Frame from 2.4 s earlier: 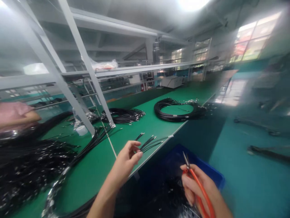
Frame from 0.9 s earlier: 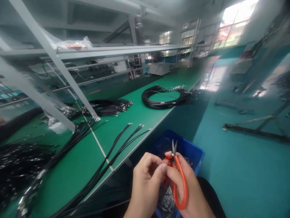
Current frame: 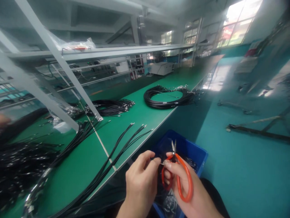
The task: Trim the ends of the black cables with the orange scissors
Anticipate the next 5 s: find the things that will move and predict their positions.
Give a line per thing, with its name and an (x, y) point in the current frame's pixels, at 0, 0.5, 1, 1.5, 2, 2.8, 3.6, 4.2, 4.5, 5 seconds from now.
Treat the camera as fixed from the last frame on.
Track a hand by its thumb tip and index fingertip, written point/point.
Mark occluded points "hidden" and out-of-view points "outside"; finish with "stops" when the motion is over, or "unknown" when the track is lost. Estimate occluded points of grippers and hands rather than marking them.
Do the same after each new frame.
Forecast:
orange-handled scissors: (178, 167) (177, 163) (174, 169) (168, 181) (165, 177) (167, 177) (180, 172) (178, 170) (177, 180) (174, 177)
black cable with stripped end: (160, 163) (162, 166) (162, 165) (149, 156) (153, 159) (155, 160) (159, 162) (158, 163) (155, 162) (155, 165)
left hand: (155, 165)/(162, 162) (164, 170)/(162, 175) (164, 167)/(161, 172) (151, 158)/(151, 160) (156, 162)/(155, 163) (157, 161)/(157, 162) (159, 164)/(160, 167) (158, 167)/(159, 171) (155, 165)/(153, 169) (155, 167)/(154, 171)
right hand: (167, 160)/(168, 156) (165, 158)/(170, 149) (166, 162)/(170, 152) (162, 178)/(162, 165) (153, 179)/(153, 176) (159, 181)/(159, 180) (166, 171)/(171, 161) (165, 169)/(170, 157) (173, 188)/(166, 183) (167, 183)/(163, 183)

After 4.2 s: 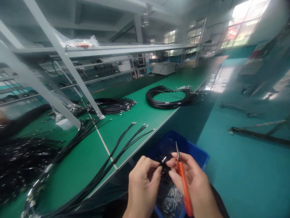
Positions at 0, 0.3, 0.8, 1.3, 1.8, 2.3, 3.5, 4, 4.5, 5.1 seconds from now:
orange-handled scissors: (182, 171) (180, 182) (177, 178) (185, 182) (183, 171) (198, 166) (185, 172) (184, 175) (182, 173) (181, 170)
black cable with stripped end: hidden hidden hidden hidden (116, 150) (176, 159) (170, 175) (168, 171) (162, 167) (164, 169)
left hand: (160, 167)/(162, 171) (157, 165)/(156, 169) (158, 167)/(156, 171) (153, 171)/(154, 171) (116, 153)/(118, 153) (173, 162)/(178, 164) (173, 177)/(170, 182) (167, 169)/(168, 173) (160, 168)/(161, 167) (166, 174)/(166, 178)
right hand: (168, 169)/(173, 157) (176, 190)/(169, 184) (170, 184)/(166, 184) (173, 191)/(172, 184) (173, 172)/(170, 166) (184, 160)/(186, 153) (175, 166)/(174, 160) (171, 169)/(172, 161) (172, 165)/(174, 160) (169, 161)/(171, 156)

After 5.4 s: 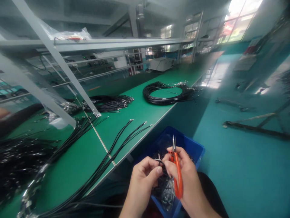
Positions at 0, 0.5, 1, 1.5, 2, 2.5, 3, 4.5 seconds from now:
orange-handled scissors: (176, 165) (168, 167) (170, 181) (168, 178) (172, 179) (170, 177) (171, 182) (171, 171)
black cable with stripped end: (160, 163) (161, 164) (151, 157) (156, 159) (154, 158) (156, 159) (157, 158) (160, 164)
left hand: (163, 167)/(160, 171) (164, 169)/(163, 173) (153, 159)/(153, 159) (158, 162)/(158, 163) (156, 160)/(156, 161) (159, 162)/(159, 164) (158, 160)/(158, 162) (162, 168)/(162, 173)
right hand: (165, 158)/(170, 150) (168, 165)/(164, 155) (159, 185)/(159, 176) (155, 179)/(156, 175) (161, 180)/(161, 179) (161, 177)/(160, 178) (162, 184)/(165, 177) (164, 162)/(166, 153)

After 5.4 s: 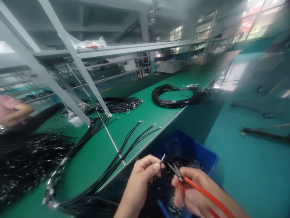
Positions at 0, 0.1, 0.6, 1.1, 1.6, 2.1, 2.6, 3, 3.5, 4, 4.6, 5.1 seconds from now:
orange-handled scissors: (189, 184) (187, 184) (186, 181) (184, 186) (186, 170) (183, 170) (192, 170) (188, 180) (186, 184) (184, 183) (204, 172) hidden
black cable with stripped end: (161, 162) (162, 163) (164, 164) (163, 164) (169, 168) (169, 170) (168, 166) (164, 164) (164, 165) (164, 165) (171, 167) hidden
left hand: (161, 164)/(163, 169) (161, 164)/(164, 169) (163, 166)/(164, 172) (162, 165)/(163, 171) (171, 171)/(167, 175) (171, 172)/(168, 179) (170, 170)/(167, 175) (164, 166)/(164, 172) (163, 167)/(163, 174) (164, 167)/(163, 173) (169, 168)/(171, 172) (144, 159)/(145, 160)
right hand: (182, 196)/(174, 183) (183, 195)/(174, 188) (180, 192)/(173, 189) (178, 196)/(176, 190) (173, 165)/(177, 155) (169, 164)/(173, 155) (178, 164)/(181, 155) (180, 184)/(173, 178) (184, 191)/(175, 187) (176, 194)/(173, 190) (200, 169)/(191, 164) unknown

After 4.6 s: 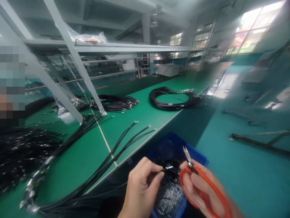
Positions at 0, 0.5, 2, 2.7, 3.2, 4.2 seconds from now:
orange-handled scissors: (196, 176) hidden (202, 171) (195, 170) (186, 174) (183, 171)
black cable with stripped end: hidden hidden (179, 164) (176, 172) (174, 168) (167, 166)
left hand: (162, 171)/(163, 175) (137, 161)/(138, 162) (177, 166)/(180, 169) (176, 174)/(178, 179) (175, 168)/(173, 174) (165, 170)/(168, 169)

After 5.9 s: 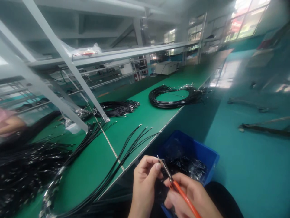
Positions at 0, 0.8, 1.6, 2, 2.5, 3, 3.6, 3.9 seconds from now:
orange-handled scissors: (176, 187) (181, 182) (179, 185) (182, 190) (193, 177) (188, 176) (189, 182) (182, 186)
black cable with stripped end: (159, 161) (164, 162) (165, 163) (165, 163) (169, 165) (171, 168) (161, 162) (162, 165)
left hand: (160, 164)/(160, 165) (164, 165)/(164, 164) (165, 166)/(168, 167) (163, 165)/(167, 165) (168, 168)/(170, 172) (171, 170)/(174, 176) (161, 166)/(161, 169) (161, 168)/(161, 171)
right hand: (165, 194)/(165, 188) (168, 182)/(170, 183) (167, 186)/(170, 187) (172, 198)/(173, 191) (177, 174)/(183, 163) (175, 167)/(179, 158) (174, 192)/(174, 177) (179, 200)/(172, 190)

